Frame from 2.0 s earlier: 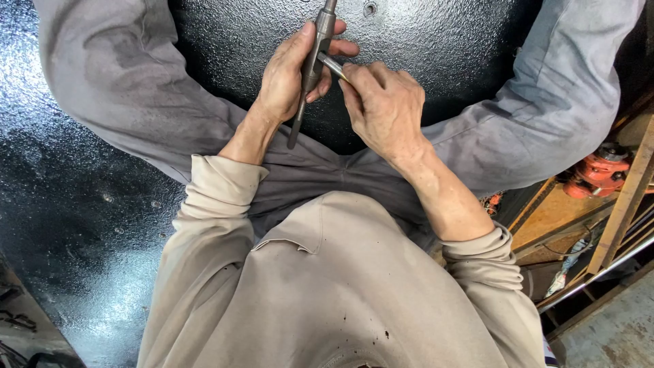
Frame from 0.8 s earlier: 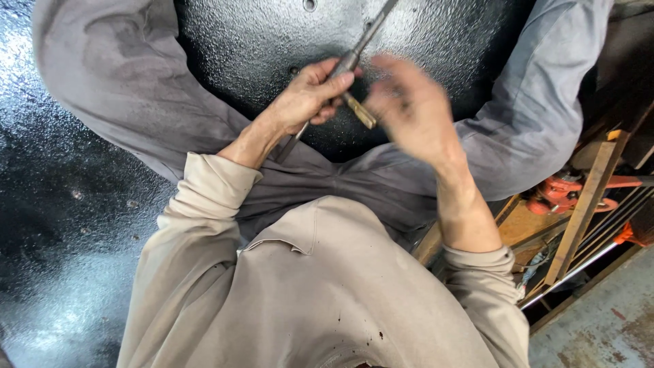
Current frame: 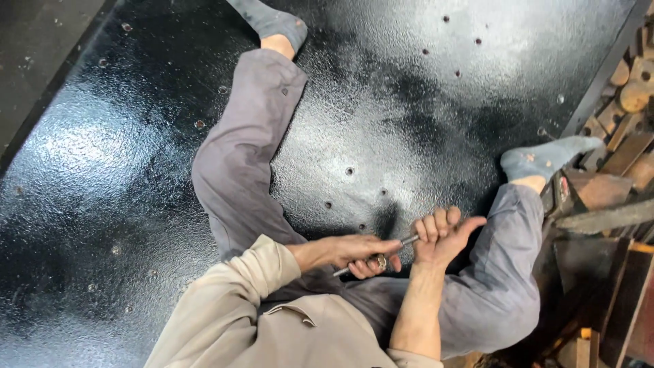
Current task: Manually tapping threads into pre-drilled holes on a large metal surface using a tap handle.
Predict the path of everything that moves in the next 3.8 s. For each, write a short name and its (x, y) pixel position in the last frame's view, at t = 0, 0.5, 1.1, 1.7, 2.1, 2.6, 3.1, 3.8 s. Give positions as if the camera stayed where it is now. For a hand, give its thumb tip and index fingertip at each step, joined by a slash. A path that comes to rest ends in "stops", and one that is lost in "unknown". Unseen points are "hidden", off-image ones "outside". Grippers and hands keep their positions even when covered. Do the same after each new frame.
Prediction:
steel tap wrench: (380, 254) (390, 247) (389, 245) (399, 213) (411, 245) (444, 290) (394, 241) (367, 240)
brass-colored threading tap: (382, 262) (392, 276) (383, 245) (374, 215) (391, 235) hidden hidden hidden
left hand: (395, 244)/(396, 272) (401, 252)/(386, 260) (385, 227)/(385, 228) (214, 271)/(204, 249) (230, 270)/(221, 248) (232, 252)/(226, 234) (218, 253)/(214, 233) (327, 234)/(331, 232)
right hand: (484, 221)/(451, 222) (468, 218)/(441, 222) (391, 243)/(391, 220) (381, 212)/(392, 203) (396, 240)/(413, 243) (441, 296)/(453, 289) (388, 239)/(389, 232) (365, 247)/(369, 235)

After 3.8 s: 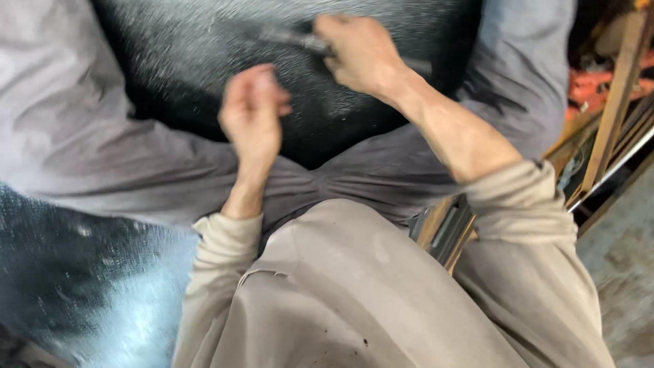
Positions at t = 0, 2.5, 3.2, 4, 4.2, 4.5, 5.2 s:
steel tap wrench: (327, 47) (337, 48) (332, 56) (331, 46) (333, 45) (342, 48) (318, 46)
left hand: (265, 78)/(270, 70) (435, 1)/(413, 9) outside/(347, 4) unknown
right hand: (329, 59)/(326, 38) (321, 178)/(310, 143) (322, 159)/(332, 119) (340, 137)/(331, 126) (329, 223)/(310, 203) (418, 92)/(426, 61) (345, 208)/(329, 186)

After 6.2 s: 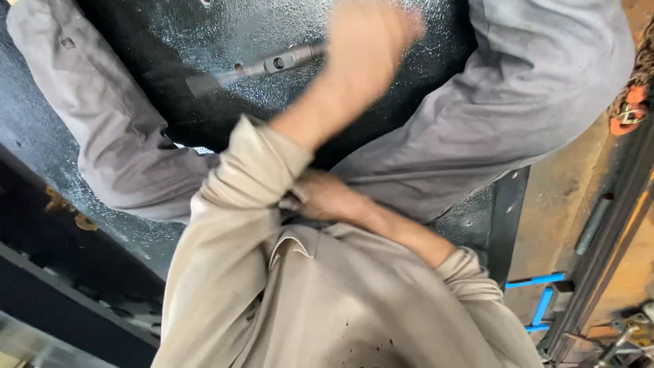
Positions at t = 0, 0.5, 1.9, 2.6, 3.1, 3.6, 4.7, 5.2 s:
steel tap wrench: (279, 63) (284, 56) (278, 71) (280, 69) (285, 70) (285, 53) (301, 76) (301, 74)
left hand: (390, 28)/(381, 17) (343, 143)/(346, 137) (287, 65)/(271, 39) (281, 83)/(254, 35) (319, 123)/(337, 98) (308, 84)/(319, 62) (265, 52)/(288, 62) (282, 61)/(302, 59)
right hand: (285, 205)/(278, 185) (318, 184)/(326, 174) (311, 181)/(320, 170) (313, 179)/(318, 166) (314, 182)/(318, 167) (313, 181)/(317, 166) (319, 182)/(319, 169) (324, 180)/(330, 172)

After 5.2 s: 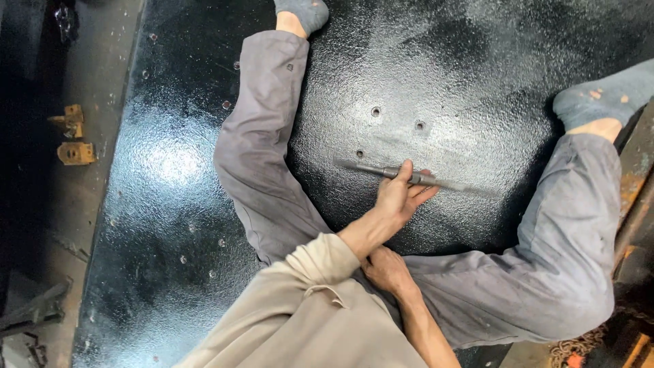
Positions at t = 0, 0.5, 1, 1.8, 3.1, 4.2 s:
steel tap wrench: (411, 177) (336, 151) (348, 141) (360, 151) (354, 147) (356, 147)
left hand: (407, 162)/(416, 170) (355, 155)/(347, 154) (358, 146)/(351, 139) (360, 153)/(367, 145) (329, 126)/(314, 96) (327, 191)/(324, 179)
right hand: (361, 256)/(365, 254) (358, 249)/(364, 235) (361, 247)/(368, 234) (375, 170)/(378, 156) (370, 193)/(375, 187) (397, 135)/(398, 117)

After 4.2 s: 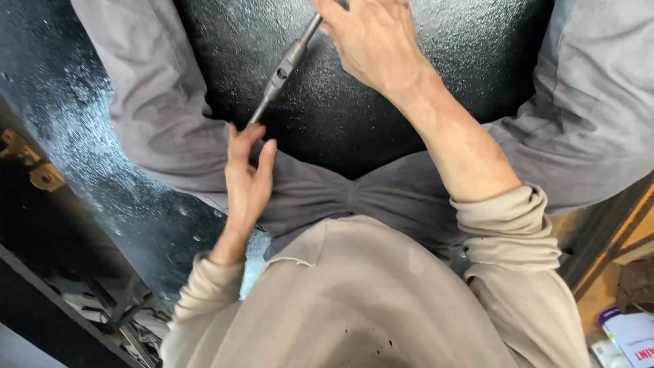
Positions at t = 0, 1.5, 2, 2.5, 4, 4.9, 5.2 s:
left hand: (276, 145)/(266, 131) (376, 60)/(355, 18) (261, 110)/(248, 100) (326, 155)/(332, 141) outside (239, 123)/(217, 89) (220, 48)/(208, 36)
right hand: (328, 28)/outside (293, 204)/(292, 190) (303, 72)/(327, 51) (291, 176)/(282, 158) (295, 166)/(306, 126) (302, 46)/(318, 19) (314, 65)/(331, 43)

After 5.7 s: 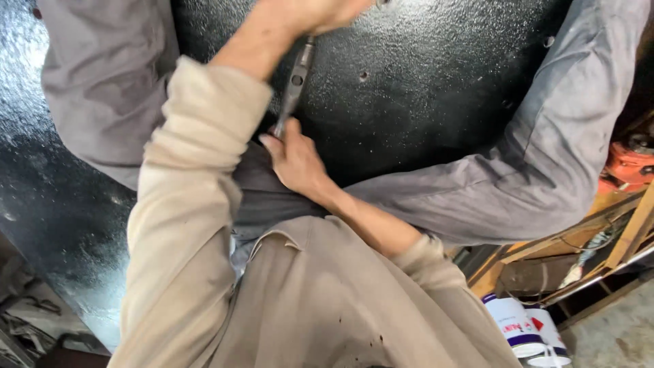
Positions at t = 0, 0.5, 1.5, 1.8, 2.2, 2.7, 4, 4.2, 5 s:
steel tap wrench: (297, 80) (311, 76) (306, 77) (304, 77) (311, 73) (307, 73) (303, 85) (306, 80) (318, 64)
brass-colored threading tap: hidden (313, 62) (302, 64) (298, 65) hidden hidden hidden hidden hidden
right hand: (280, 142)/(293, 138) (383, 46)/(394, 55) (256, 64)/(268, 50) (330, 101)/(354, 86) (294, 145)/(309, 125) (297, 96)/(311, 15) (316, 91)/(280, 74) (309, 82)/(300, 40) (325, 70)/(317, 57)

